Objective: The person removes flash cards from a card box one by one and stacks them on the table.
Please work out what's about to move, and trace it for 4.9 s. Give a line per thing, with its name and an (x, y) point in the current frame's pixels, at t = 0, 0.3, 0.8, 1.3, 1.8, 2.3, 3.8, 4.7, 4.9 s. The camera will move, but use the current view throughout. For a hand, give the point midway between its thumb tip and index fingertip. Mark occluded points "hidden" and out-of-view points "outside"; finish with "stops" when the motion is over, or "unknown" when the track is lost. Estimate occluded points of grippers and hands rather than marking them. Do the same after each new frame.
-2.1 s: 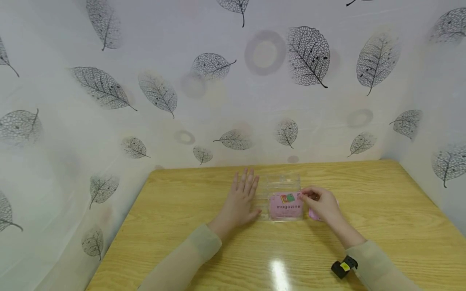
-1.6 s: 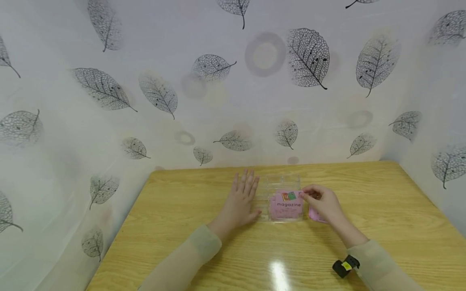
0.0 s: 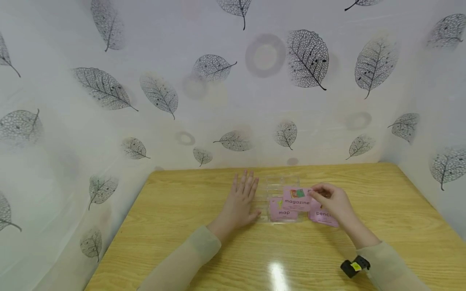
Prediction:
pink "magazine" flash card: (297, 199) (299, 199) (304, 199) (309, 200) (312, 201) (317, 202) (325, 208) stops
right hand: (310, 192) (312, 193) (317, 193) (323, 194) (326, 195) (332, 197) (339, 201) stops

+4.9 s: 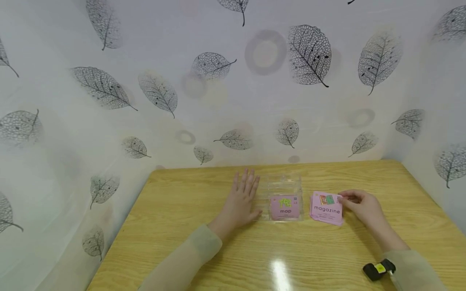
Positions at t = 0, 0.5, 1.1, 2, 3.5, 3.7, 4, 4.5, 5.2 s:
right hand: (341, 198) (340, 197) (339, 197) (338, 196) (328, 192) (326, 192) (322, 194) (316, 196) (311, 197)

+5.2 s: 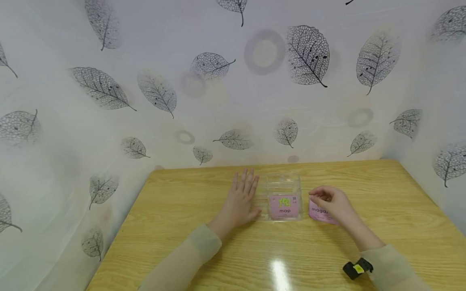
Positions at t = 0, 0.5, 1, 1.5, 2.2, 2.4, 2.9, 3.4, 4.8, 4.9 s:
right hand: (310, 197) (306, 199) (302, 201) (300, 200) (298, 201) (297, 202) (296, 202) (297, 202) (300, 198) (300, 198)

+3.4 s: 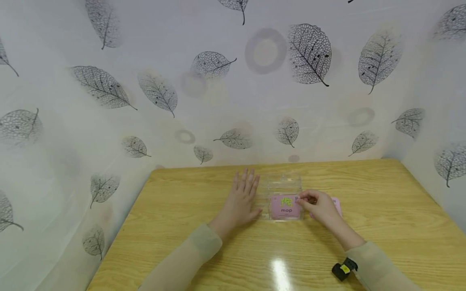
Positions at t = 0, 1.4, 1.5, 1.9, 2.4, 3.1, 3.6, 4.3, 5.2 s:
pink "map" flash card: (286, 206) (289, 203) (289, 203) (290, 201) (291, 199) (295, 198) (299, 197) (304, 196) (310, 195)
right hand: (298, 201) (301, 198) (301, 198) (303, 196) (303, 194) (308, 192) (311, 191) (317, 189) (324, 190)

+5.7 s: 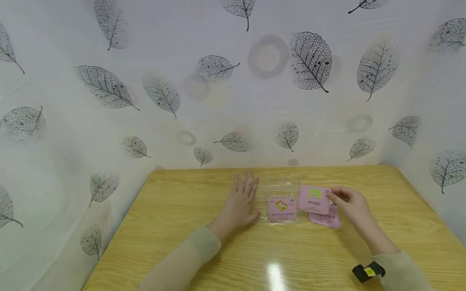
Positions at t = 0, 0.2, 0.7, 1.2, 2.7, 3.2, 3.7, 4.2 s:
pink "map" flash card: (315, 200) (316, 200) (320, 202) (322, 204) (324, 210) (325, 209) (325, 210) (323, 213)
right hand: (328, 194) (329, 195) (333, 196) (336, 199) stops

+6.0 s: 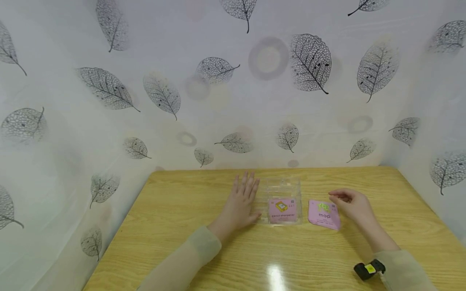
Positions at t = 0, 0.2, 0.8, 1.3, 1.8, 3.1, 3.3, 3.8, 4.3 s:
right hand: (330, 197) (327, 196) (320, 195) (316, 197) (309, 200) (300, 204) stops

